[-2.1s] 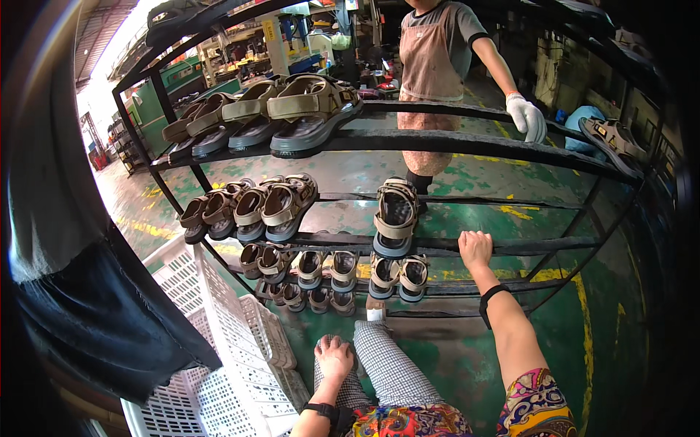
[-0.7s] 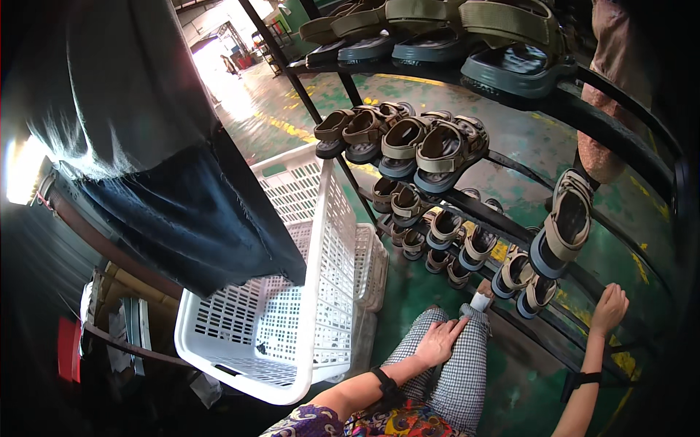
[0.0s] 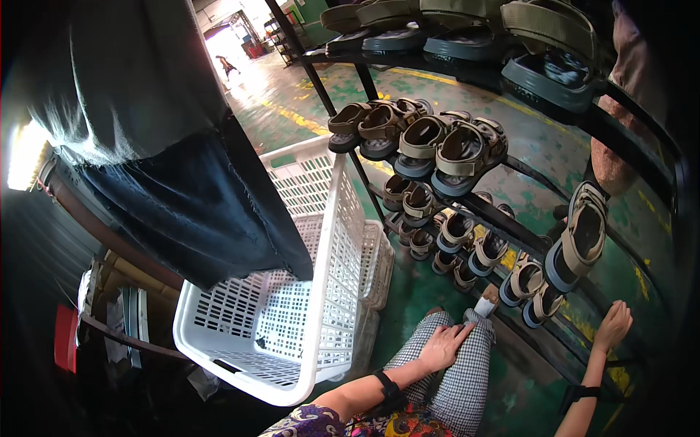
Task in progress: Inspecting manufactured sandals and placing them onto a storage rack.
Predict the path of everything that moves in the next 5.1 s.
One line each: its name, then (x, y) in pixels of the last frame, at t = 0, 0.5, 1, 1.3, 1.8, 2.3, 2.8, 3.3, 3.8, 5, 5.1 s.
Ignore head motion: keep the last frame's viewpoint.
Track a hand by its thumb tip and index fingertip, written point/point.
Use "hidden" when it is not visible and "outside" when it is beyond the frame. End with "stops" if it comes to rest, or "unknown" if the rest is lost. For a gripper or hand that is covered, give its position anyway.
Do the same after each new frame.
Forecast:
left hand: (453, 345)/(471, 320) (455, 344)/(471, 321) (454, 346)/(469, 323) (450, 351)/(465, 329) (446, 352)/(461, 332) stops
right hand: (618, 302)/(616, 307) (618, 299)/(614, 304) (616, 290)/(615, 295) (611, 292)/(614, 288) (602, 296)/(614, 285) (599, 300)/(613, 288) stops

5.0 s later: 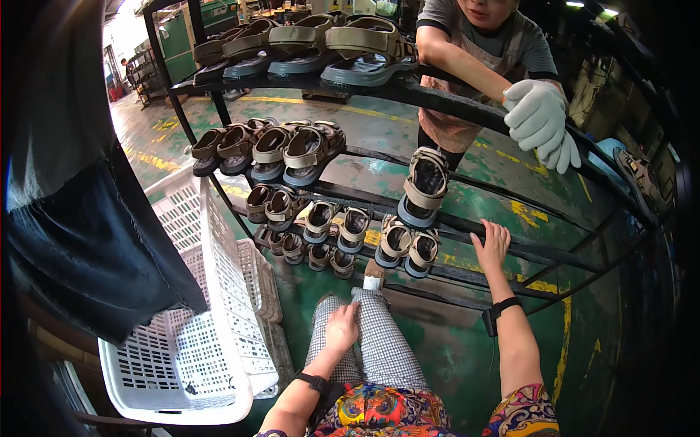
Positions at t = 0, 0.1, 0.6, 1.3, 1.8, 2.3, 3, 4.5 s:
left hand: (352, 320)/(357, 304) (351, 321)/(357, 304) (352, 320)/(356, 303) (353, 320)/(357, 303) (353, 320)/(357, 303) (356, 318)/(359, 304) (350, 320)/(356, 305) (367, 327)/(371, 318)

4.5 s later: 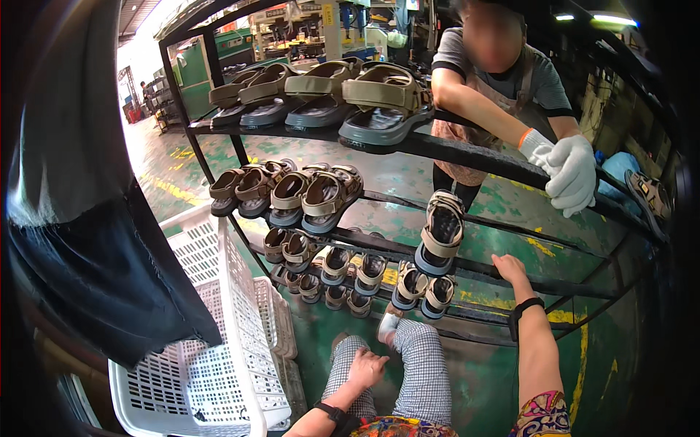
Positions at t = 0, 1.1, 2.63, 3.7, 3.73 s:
left hand: (382, 367)/(386, 358) (376, 369)/(373, 366) (368, 371)/(366, 368) stops

